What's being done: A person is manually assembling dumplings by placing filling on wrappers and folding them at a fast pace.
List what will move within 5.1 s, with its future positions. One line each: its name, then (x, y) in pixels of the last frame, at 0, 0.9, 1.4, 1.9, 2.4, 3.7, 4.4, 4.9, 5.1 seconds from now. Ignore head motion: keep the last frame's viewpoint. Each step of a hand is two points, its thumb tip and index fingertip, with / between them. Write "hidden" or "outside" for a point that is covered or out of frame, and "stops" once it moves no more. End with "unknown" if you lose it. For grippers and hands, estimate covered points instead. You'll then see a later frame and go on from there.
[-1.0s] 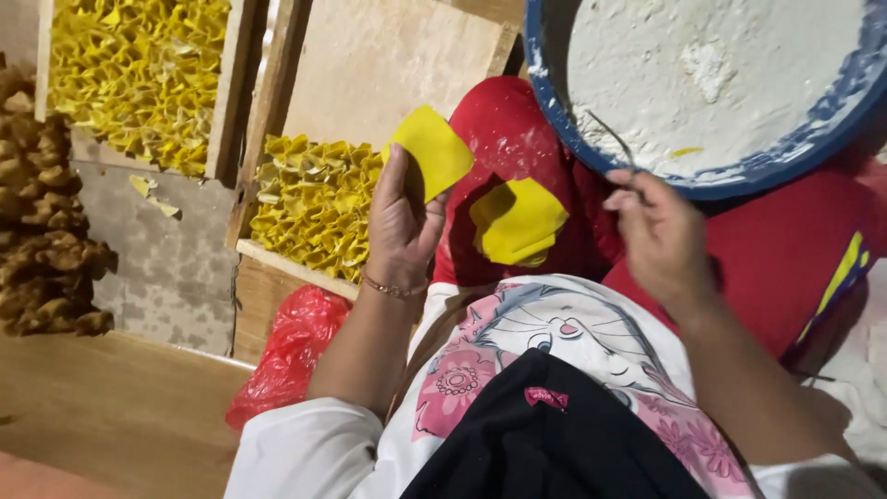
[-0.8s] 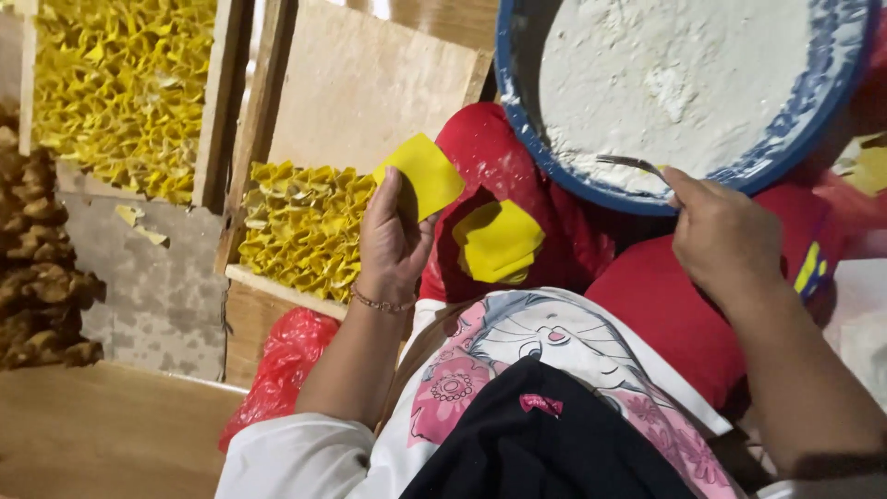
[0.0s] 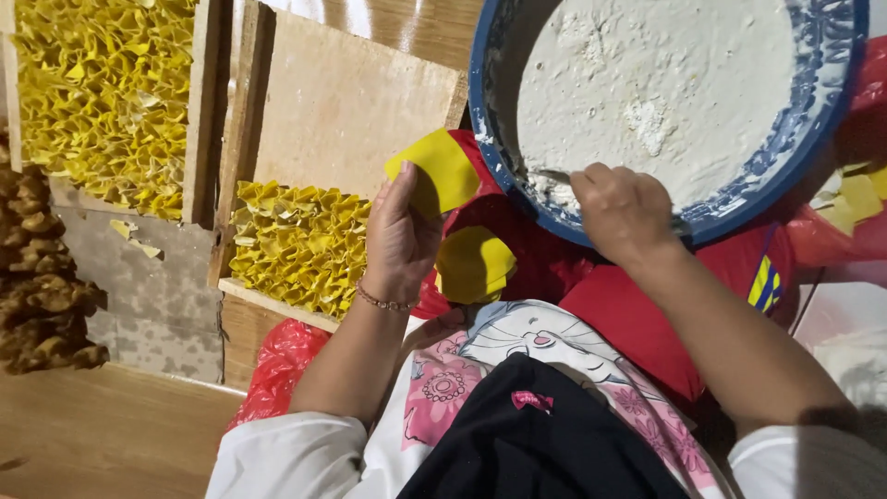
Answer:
metal fork: (563, 176) (581, 212) (550, 212) (590, 203) (618, 195) (615, 176) (669, 195) (617, 204) (594, 187)
yellow dumpling wrapper: (435, 172) (470, 182) (495, 186) (528, 210) (548, 206) (520, 244) hidden hidden hidden
left hand: (402, 174)/(408, 181) (448, 174)/(451, 199) (448, 171)/(472, 177) (484, 180)/(499, 196) (513, 180)/(521, 204) (515, 253)/(521, 246) (419, 205)/(423, 212) (473, 287)/(472, 270) (491, 304)/(487, 281)
right hand: (596, 184)/(583, 189) (610, 228)/(597, 211) (580, 227)/(575, 220) (613, 208)/(611, 205) (582, 210)/(581, 203) (562, 223)/(598, 195) (636, 221)/(655, 204) (636, 218)/(631, 204) (614, 202)/(604, 191)

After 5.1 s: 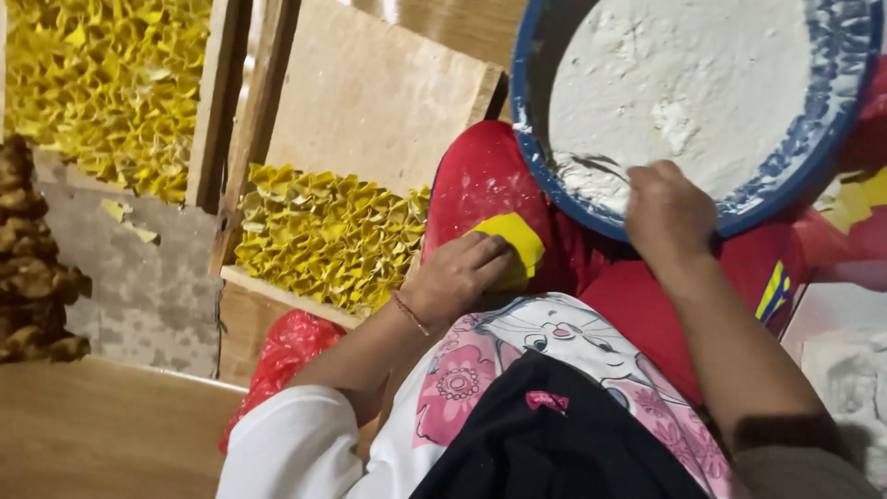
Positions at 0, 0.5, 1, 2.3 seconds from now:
metal fork: (618, 173) (618, 190) (604, 187) (665, 170)
yellow dumpling wrapper: (511, 245) (520, 245) (483, 205) (588, 169)
left hand: (517, 279)/(514, 256) (512, 250)/(505, 248) (450, 188)/(460, 188) (570, 219)/(582, 147)
right hand: (637, 189)/(628, 177) (630, 198)/(620, 195) (617, 195)/(606, 188) (621, 186)/(629, 176)

